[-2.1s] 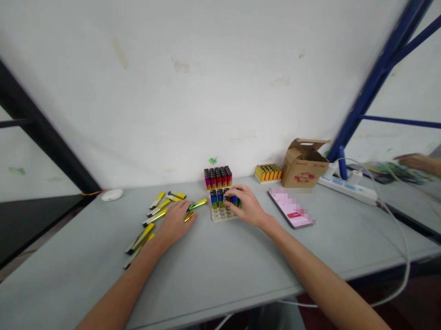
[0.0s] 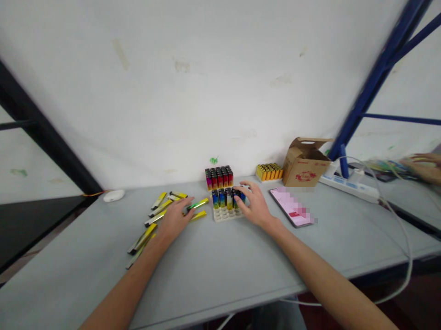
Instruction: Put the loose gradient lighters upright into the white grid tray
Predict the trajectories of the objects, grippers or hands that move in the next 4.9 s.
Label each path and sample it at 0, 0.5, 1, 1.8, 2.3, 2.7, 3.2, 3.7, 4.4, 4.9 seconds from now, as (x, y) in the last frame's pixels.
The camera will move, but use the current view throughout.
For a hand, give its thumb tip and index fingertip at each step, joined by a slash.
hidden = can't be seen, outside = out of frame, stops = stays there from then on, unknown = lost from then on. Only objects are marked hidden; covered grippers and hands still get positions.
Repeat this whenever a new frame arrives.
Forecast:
green-yellow gradient lighter: (198, 204) (196, 201) (208, 206) (240, 200) (246, 197) (237, 203) (238, 203) (239, 203) (246, 200) (255, 188)
left hand: (193, 208)/(194, 198) (191, 204)/(193, 193) (203, 207)/(203, 191) (208, 213)/(208, 199) (206, 212)/(205, 200) (207, 212)/(207, 202) (203, 223)/(202, 204) (202, 216)/(200, 215) (199, 214)/(198, 208) (200, 213)/(199, 215)
right hand: (237, 198)/(234, 189) (236, 199)/(233, 190) (220, 217)/(216, 202) (238, 202)/(234, 201) (247, 186)/(245, 201) (245, 188)/(232, 200) (244, 190)/(229, 194) (243, 190)/(233, 195) (249, 186)/(248, 198) (260, 176)/(254, 183)

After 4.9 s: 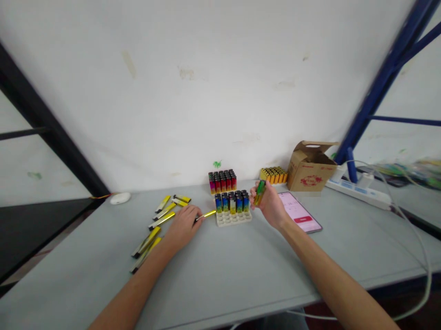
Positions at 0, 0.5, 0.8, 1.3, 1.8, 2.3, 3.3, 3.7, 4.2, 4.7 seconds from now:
green-yellow gradient lighter: (259, 192) (256, 198) (250, 201) (248, 203) (233, 209) (232, 208) (226, 208) stops
silver-yellow gradient lighter: (205, 215) (206, 216) (206, 215) (207, 216) (205, 219) (205, 221) (203, 212) (201, 211) (199, 204) (200, 205)
left hand: (203, 216)/(202, 219) (202, 215)/(201, 218) (203, 215)/(202, 218) (203, 216)/(202, 219) (203, 222)/(202, 223) (198, 222)/(202, 222) (206, 207)/(209, 206) (207, 207)/(209, 209) (199, 192)/(199, 212) (200, 195)/(200, 212)
right hand: (264, 179)/(258, 187) (255, 191)/(258, 204) (250, 195)/(251, 204) (253, 192)/(244, 200) (231, 207)/(228, 202) (230, 210)/(228, 205) (231, 205)/(223, 198) (242, 202)/(237, 189) (244, 202)/(240, 198) (243, 203)/(243, 204)

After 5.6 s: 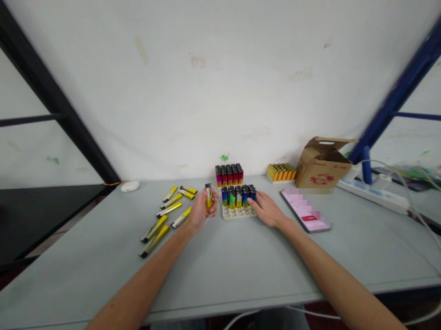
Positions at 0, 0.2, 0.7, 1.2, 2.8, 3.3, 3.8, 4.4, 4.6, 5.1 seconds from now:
silver-yellow gradient lighter: (208, 198) (210, 196) (223, 200) (226, 203) (223, 197) stops
silver-yellow gradient lighter: (181, 218) (181, 218) (181, 218) (181, 218) (181, 218) (193, 205) (229, 210) (236, 205) (236, 203) (258, 193)
left hand: (210, 189)/(215, 194) (211, 189)/(217, 191) (222, 200)/(219, 195) (227, 203)/(225, 196) (196, 214)/(193, 206) (197, 205)/(195, 203) (223, 214)/(222, 210) (225, 215)/(223, 215) (229, 219)/(227, 221) (218, 211)/(218, 212)

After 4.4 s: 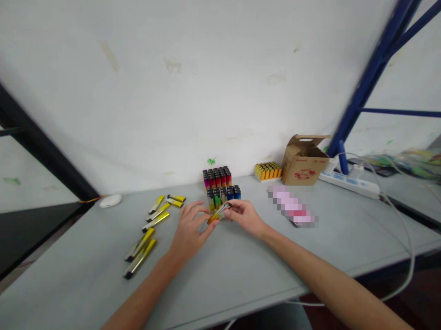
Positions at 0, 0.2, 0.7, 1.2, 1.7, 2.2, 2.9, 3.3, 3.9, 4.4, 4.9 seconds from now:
silver-yellow gradient lighter: (218, 213) (218, 211) (240, 197) (248, 195) (248, 196) (246, 201) (249, 196) (249, 199) (247, 198) (248, 196) (243, 200)
left hand: (215, 221)/(213, 221) (219, 224)/(218, 226) (208, 217)/(208, 218) (206, 221)/(213, 217) (207, 221)/(215, 220) (209, 222)/(215, 221) (191, 208)/(183, 194) (205, 219)/(207, 213) (208, 225)/(213, 217) stops
right hand: (223, 213)/(223, 213) (223, 209)/(225, 216) (244, 186)/(236, 191) (252, 181)/(247, 190) (253, 181)/(249, 192) (248, 187)/(248, 198) (248, 187)/(248, 199) (249, 182)/(245, 197) (251, 183)/(242, 193) (247, 189)/(250, 202) (243, 195)/(244, 204)

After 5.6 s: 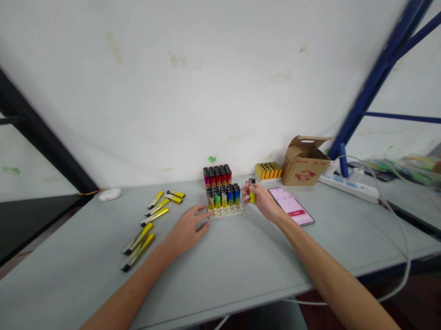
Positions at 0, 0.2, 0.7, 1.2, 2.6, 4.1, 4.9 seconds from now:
silver-yellow gradient lighter: (252, 192) (248, 189) (240, 199) (238, 200) hidden hidden hidden
silver-yellow gradient lighter: (154, 217) (154, 217) (154, 217) (161, 213) (209, 213) (237, 211) (245, 201)
left hand: (208, 222)/(214, 215) (208, 222)/(214, 215) (196, 211)/(196, 206) (168, 210)/(166, 209) (207, 215)/(205, 211) (207, 216)/(211, 216) (209, 219)/(211, 222)
right hand: (249, 188)/(246, 189) (244, 192)/(239, 191) (240, 200)/(239, 193) (241, 200)/(238, 190) (222, 219)/(218, 202) (233, 201)/(229, 204) (242, 191)/(247, 209)

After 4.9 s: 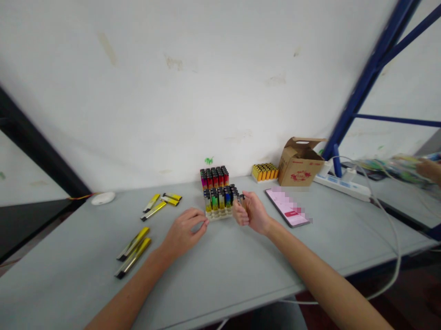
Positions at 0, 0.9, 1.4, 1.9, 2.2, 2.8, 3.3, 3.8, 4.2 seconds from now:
silver-yellow gradient lighter: (242, 203) (241, 203) (245, 198) (244, 197) (233, 197) (230, 200) stops
left hand: (206, 221)/(208, 224) (207, 222)/(209, 226) (206, 221)/(207, 224) (206, 219)/(206, 222) (205, 219)/(206, 223) (206, 218)/(206, 222) (205, 215)/(205, 220) (189, 212)/(185, 202) (191, 212)/(188, 207)
right hand: (239, 192)/(244, 211) (239, 197)/(243, 210) (243, 193)/(246, 205) (243, 188)/(237, 194) (235, 198)/(229, 192) (234, 201)/(231, 196) (234, 199)/(231, 195) (249, 183)/(243, 182) (248, 184)/(248, 185)

